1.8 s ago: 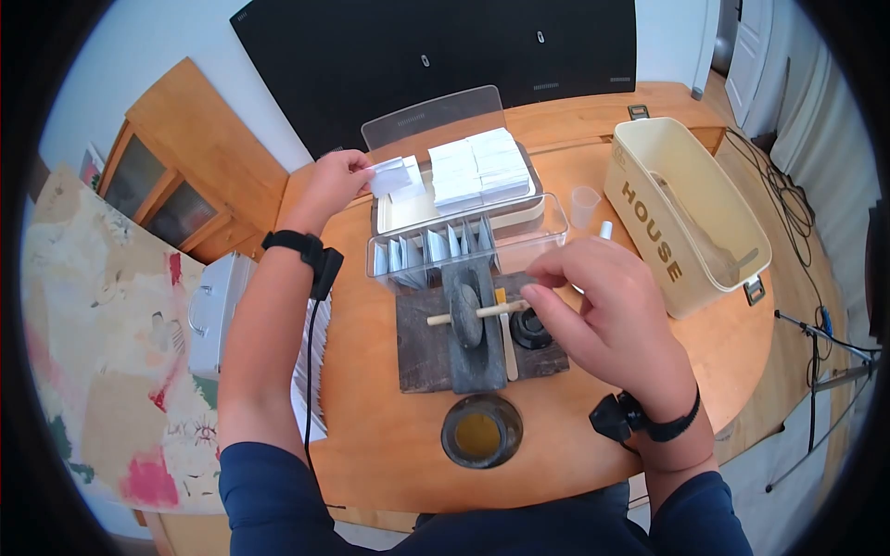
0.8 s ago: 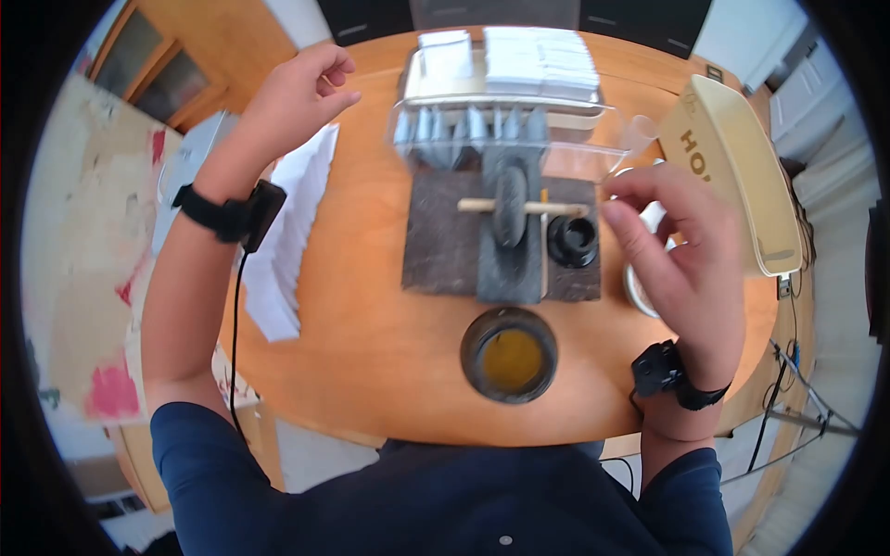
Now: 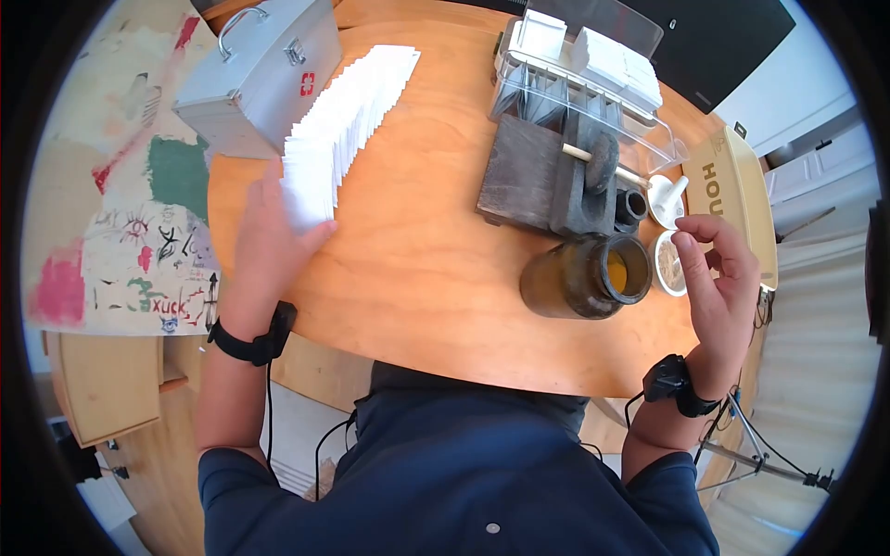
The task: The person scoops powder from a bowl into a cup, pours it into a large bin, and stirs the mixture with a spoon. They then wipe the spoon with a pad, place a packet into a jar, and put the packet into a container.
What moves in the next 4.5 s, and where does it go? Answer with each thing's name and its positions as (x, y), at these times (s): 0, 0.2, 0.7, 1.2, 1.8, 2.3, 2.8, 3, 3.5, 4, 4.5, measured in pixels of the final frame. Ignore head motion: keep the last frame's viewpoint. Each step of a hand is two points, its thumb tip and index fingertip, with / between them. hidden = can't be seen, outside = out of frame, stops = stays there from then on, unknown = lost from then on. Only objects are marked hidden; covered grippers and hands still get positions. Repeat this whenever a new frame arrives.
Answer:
white paper packet: (307, 199) (306, 201) (298, 205) (533, 128) (721, 171) (683, 150) (688, 155) (693, 155) (684, 153) (704, 153) (732, 267)
left hand: (316, 221)/(273, 158) (314, 223)/(271, 159) (301, 227)/(264, 163) (420, 157)/(406, 73) (632, 115)/(647, 141) (603, 177)/(633, 104) (597, 171)/(623, 115) (593, 159)/(627, 106) (599, 165)/(638, 119) (600, 169)/(638, 113) (611, 227)/(672, 215)
right hand: (680, 236)/(683, 226) (678, 238)/(681, 226) (691, 246)/(693, 235) (713, 228)/(719, 214) (682, 161)/(677, 162) (661, 148)/(648, 155) (663, 159)/(655, 167) (655, 164)/(654, 175) (655, 166)/(648, 181) (667, 164)/(669, 184) (739, 185)/(728, 199)

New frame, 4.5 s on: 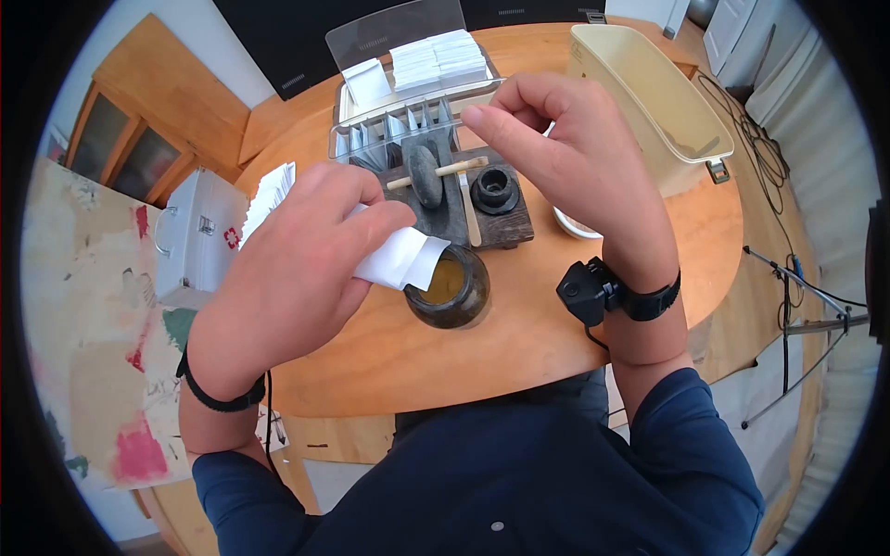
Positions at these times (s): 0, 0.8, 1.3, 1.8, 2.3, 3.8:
white paper packet: (398, 256) (435, 267) (439, 271) (437, 267) (434, 277) (421, 256)
left hand: (363, 266)/(401, 218) (386, 272)/(441, 231) (390, 278)/(446, 240) (394, 276)/(443, 236) (388, 288)/(438, 242) (378, 294)/(423, 241)
right hand: (471, 117)/(498, 132) (528, 97)/(548, 115) unknown

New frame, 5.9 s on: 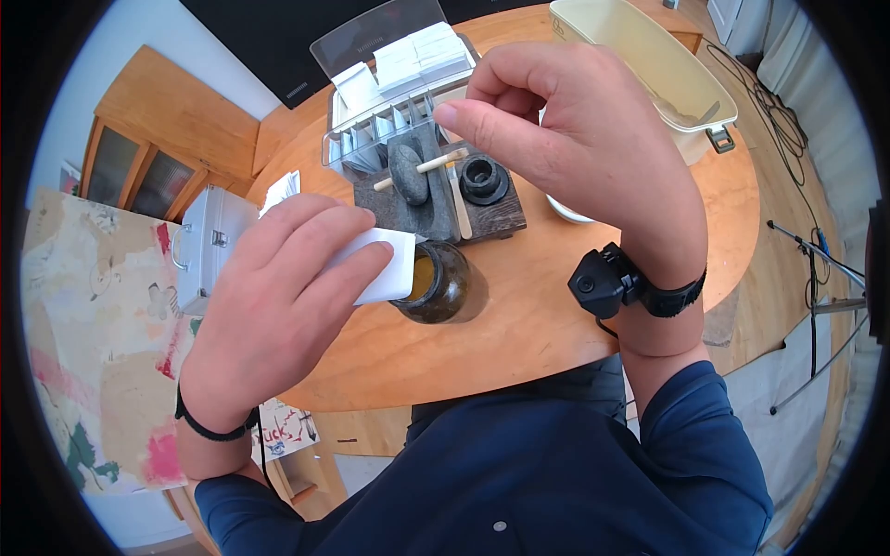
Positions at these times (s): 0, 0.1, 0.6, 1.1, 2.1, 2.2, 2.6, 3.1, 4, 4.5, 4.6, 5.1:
white paper packet: (380, 264) (378, 266) (370, 274) (351, 243) (378, 147) (380, 147) (394, 183) (386, 179) (358, 88) stops
left hand: (352, 300)/(376, 249) (351, 302)/(378, 251) (360, 317)/(371, 253) (347, 286)/(330, 221) (387, 187)/(359, 140) (390, 187)/(360, 140) (371, 162)/(372, 132) (361, 147)/(358, 146) (336, 85)/(331, 83) (237, 247)/(220, 232) (247, 304)/(221, 289) (294, 332)/(247, 318)

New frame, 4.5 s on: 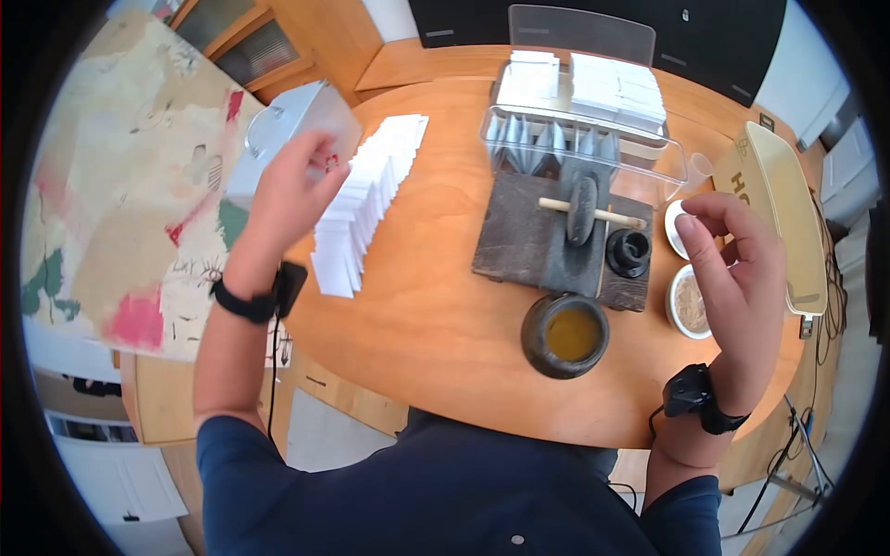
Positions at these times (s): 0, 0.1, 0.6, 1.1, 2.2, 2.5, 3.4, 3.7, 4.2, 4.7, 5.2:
white paper packet: (332, 274) (332, 274) (329, 270) (428, 240) (593, 209) (588, 205) (582, 200) (587, 267) (612, 358) (639, 377) (642, 377)
left hand: (343, 172)/(330, 143) (317, 235)/(293, 203) (348, 283)/(302, 242) (388, 225)/(456, 166) (571, 252)/(588, 166) (564, 247)/(580, 159) (545, 220)/(571, 156) (528, 267)/(581, 208) (531, 320)/(604, 297) (554, 329)/(628, 315) (555, 333)/(625, 318)
right hand: (679, 220)/(691, 215) (676, 225)/(688, 219) (653, 259)/(668, 243) (633, 268)/(654, 243) (618, 198)/(615, 206) (607, 195)/(595, 211) (613, 218)/(625, 222) (685, 212)/(682, 215) (746, 233)/(733, 237) (750, 237)/(740, 238) (749, 242)/(743, 244)

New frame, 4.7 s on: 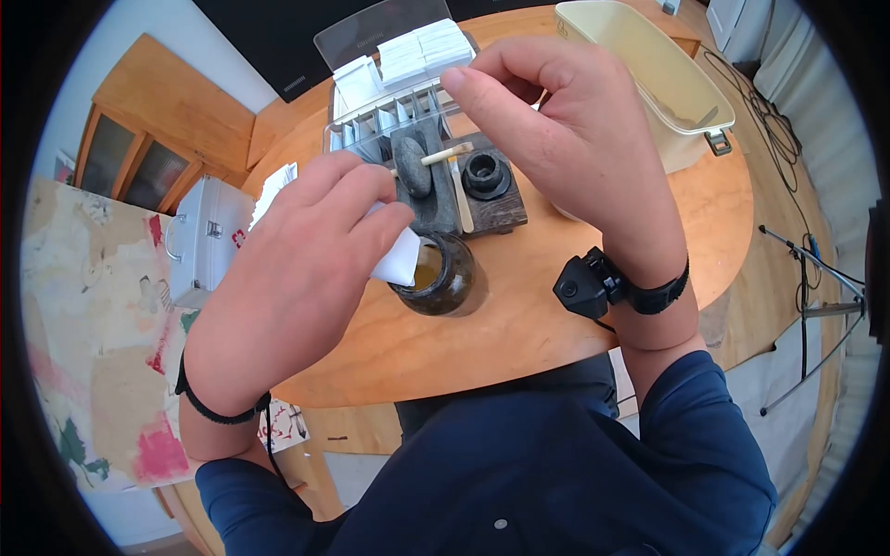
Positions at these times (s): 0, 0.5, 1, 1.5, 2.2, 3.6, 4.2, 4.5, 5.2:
white paper packet: (396, 256) (409, 257) (398, 253) (398, 250) (409, 257) (337, 154) (354, 142) (328, 70) (352, 83)
left hand: (364, 263)/(402, 217) (372, 267)/(407, 221) (379, 278)/(418, 209) (355, 284)/(412, 216) (379, 273)/(444, 203) (348, 195)/(312, 127) (366, 175)/(331, 131) (282, 193)/(274, 176) (259, 204)/(265, 192)
right hand: (452, 82)/(474, 91) (458, 86)/(481, 93) (459, 103)/(487, 123) (451, 112)/(472, 126) (465, 117)/(476, 124) (441, 131)/(461, 135) (349, 122)/(374, 146) (330, 55)/(344, 51) (352, 68)/(356, 66)

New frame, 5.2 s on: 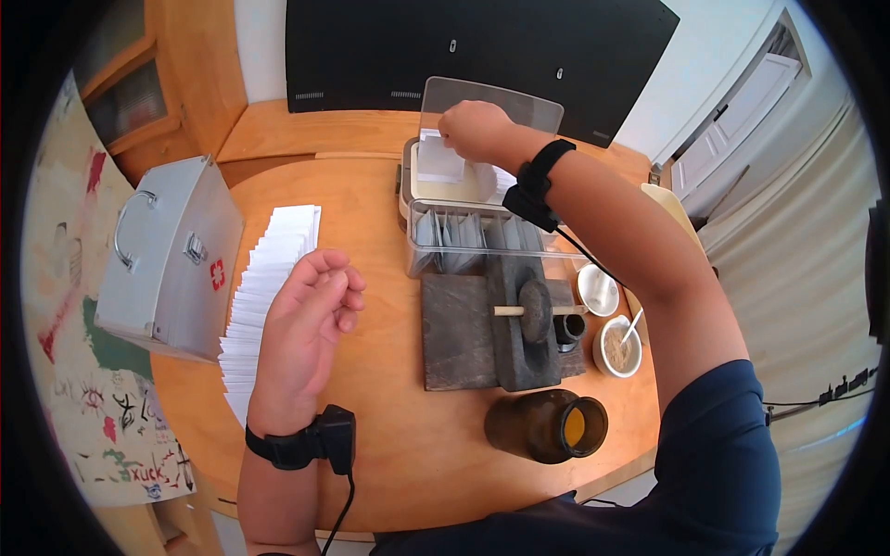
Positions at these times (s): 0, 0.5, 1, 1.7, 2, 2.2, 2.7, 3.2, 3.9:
right hand: (454, 141)/(454, 140) (456, 140)/(456, 136) (452, 147)/(455, 140) (453, 147)/(459, 121) (629, 158)/(640, 151) (726, 288)/(733, 287) (702, 299)/(705, 299) (720, 303)/(717, 300) (704, 286)/(699, 283)

